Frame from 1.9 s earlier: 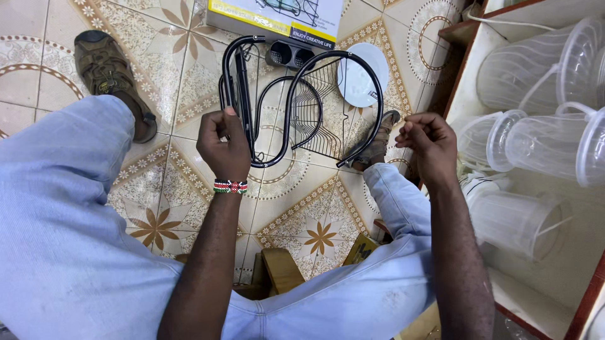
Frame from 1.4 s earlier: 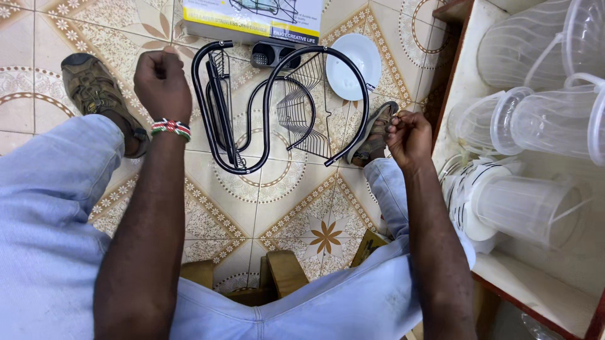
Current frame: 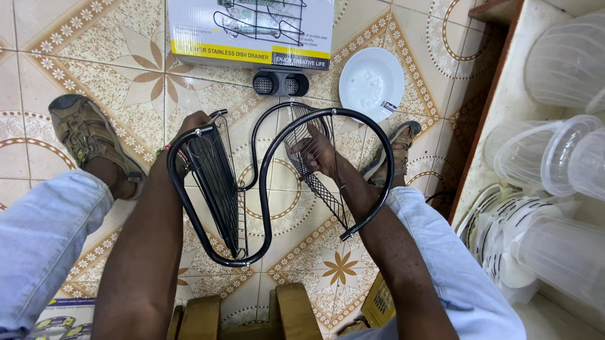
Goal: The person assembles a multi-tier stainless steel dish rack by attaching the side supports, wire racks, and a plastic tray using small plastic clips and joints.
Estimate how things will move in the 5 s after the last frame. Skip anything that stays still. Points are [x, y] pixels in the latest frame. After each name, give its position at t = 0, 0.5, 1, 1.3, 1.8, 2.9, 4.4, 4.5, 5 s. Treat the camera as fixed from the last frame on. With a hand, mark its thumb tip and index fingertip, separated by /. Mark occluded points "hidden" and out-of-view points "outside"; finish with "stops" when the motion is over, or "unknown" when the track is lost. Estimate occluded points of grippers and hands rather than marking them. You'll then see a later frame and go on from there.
black wire dish rack: [269, 179] [255, 223] [254, 168] [247, 165] [246, 166] [246, 166] [255, 164] [254, 162] [254, 158]
left hand: [209, 120]/[215, 129] [207, 137]/[200, 139] [198, 222]/[185, 180] [197, 218]/[180, 184] [214, 240]/[177, 230] outside/[308, 339] [302, 222]/[310, 218] stops
right hand: [307, 123]/[294, 150] [338, 153]/[296, 193] [296, 227]/[292, 194] [286, 215]/[291, 189] [295, 224]/[311, 207] [322, 338]/[303, 299] [307, 254]/[311, 247] [308, 254]/[310, 247] [311, 244]/[321, 246]

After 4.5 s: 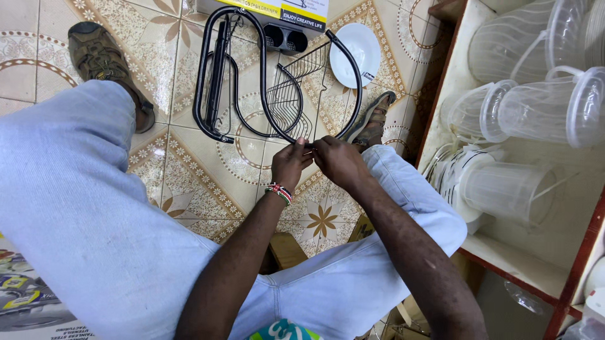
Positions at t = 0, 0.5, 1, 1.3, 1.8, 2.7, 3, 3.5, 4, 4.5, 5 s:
right hand: [313, 154]/[315, 150] [315, 149]/[323, 151] [316, 154]/[316, 150] [319, 152]/[318, 149] [323, 146]/[320, 145] [306, 156]/[315, 143] [309, 148]/[320, 146] [313, 149]/[322, 149] [305, 146]/[325, 146] [308, 146]/[318, 149] [313, 145]/[316, 156]

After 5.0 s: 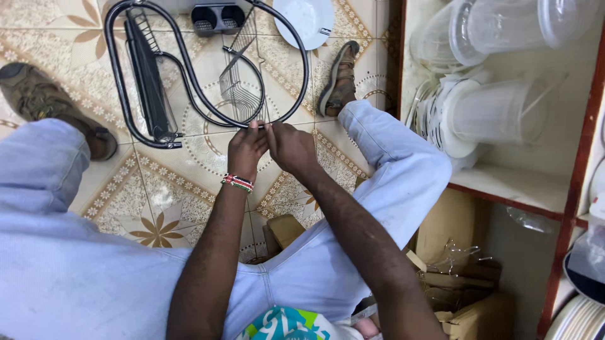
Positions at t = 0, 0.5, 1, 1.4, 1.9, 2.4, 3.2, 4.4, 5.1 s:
black wire dish rack: [203, 71] [209, 71] [207, 72] [207, 72] [207, 70] [209, 71] [207, 71] [200, 86] [205, 77]
left hand: [256, 120]/[264, 122] [255, 123]/[263, 124] [254, 123]/[260, 123] [255, 121]/[261, 124] [256, 120]/[260, 123] [257, 119]/[261, 121] [253, 128]/[261, 129] [263, 126]/[268, 126] [269, 127]/[275, 126]
right hand: [266, 127]/[276, 137] [266, 128]/[277, 125] [268, 129]/[284, 117] [266, 124]/[277, 134] [264, 121]/[271, 123] [270, 121]/[271, 112] [330, 47]/[324, 54] outside [259, 0]/outside

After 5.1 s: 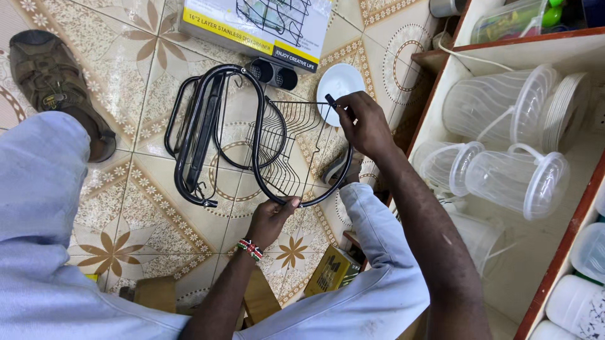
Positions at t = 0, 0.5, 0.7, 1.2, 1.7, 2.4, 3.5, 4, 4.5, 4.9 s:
black wire dish rack: [257, 140] [264, 141] [266, 141] [264, 140] [267, 141] [270, 139] [272, 138] [274, 139] stops
right hand: [339, 107]/[338, 103] [332, 106]/[336, 104] [331, 107]/[338, 104] [331, 105]/[339, 105] [330, 105]/[335, 106] [325, 111]/[342, 100] [328, 106]/[346, 95] [335, 103]/[337, 101] stops

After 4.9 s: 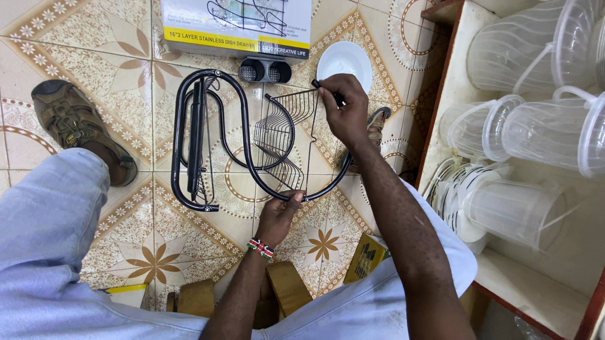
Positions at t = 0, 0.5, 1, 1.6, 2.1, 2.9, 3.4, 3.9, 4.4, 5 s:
black wire dish rack: [251, 139] [251, 141] [257, 142] [271, 167] [266, 185] [239, 141] [235, 146] stops
left hand: [299, 195]/[303, 193] [298, 195]/[303, 193] [186, 123]/[172, 123] [221, 108]/[206, 126] [189, 155]/[187, 173] [209, 195]/[187, 218] [213, 206]/[191, 222] [262, 203]/[257, 197] [269, 203]/[267, 200] [280, 187]/[279, 184]
right hand: [321, 87]/[320, 84] [322, 83]/[324, 88] [354, 130]/[349, 136] [365, 145]/[350, 158] [352, 182]/[340, 194] [298, 187]/[303, 196] [304, 184]/[300, 195] [343, 119]/[342, 118] [336, 99]/[340, 94] [352, 100]/[357, 98]

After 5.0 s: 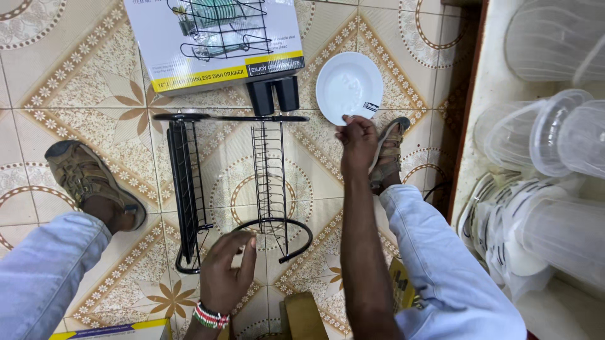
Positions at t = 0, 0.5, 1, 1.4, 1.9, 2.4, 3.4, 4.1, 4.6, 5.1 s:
small silver screw: hidden [284, 249] [267, 234] [282, 198] [265, 118] [270, 116] [270, 118] [272, 115] hidden hidden
left hand: [253, 243]/[255, 236] [251, 295]/[259, 282] [261, 243]/[265, 226] [281, 205]/[276, 186] [258, 123]/[258, 115] [265, 121]/[267, 114] [263, 121]/[267, 117] [264, 124]/[271, 120] [266, 125]/[268, 119] [264, 120]/[265, 115]
right hand: [347, 122]/[354, 119] [275, 256]/[296, 253] [260, 265]/[280, 254] [302, 212]/[311, 196] [289, 136]/[296, 124] [284, 136]/[292, 123] [264, 124]/[287, 112] [269, 123]/[276, 107] [271, 126]/[278, 109] [270, 124]/[279, 111]

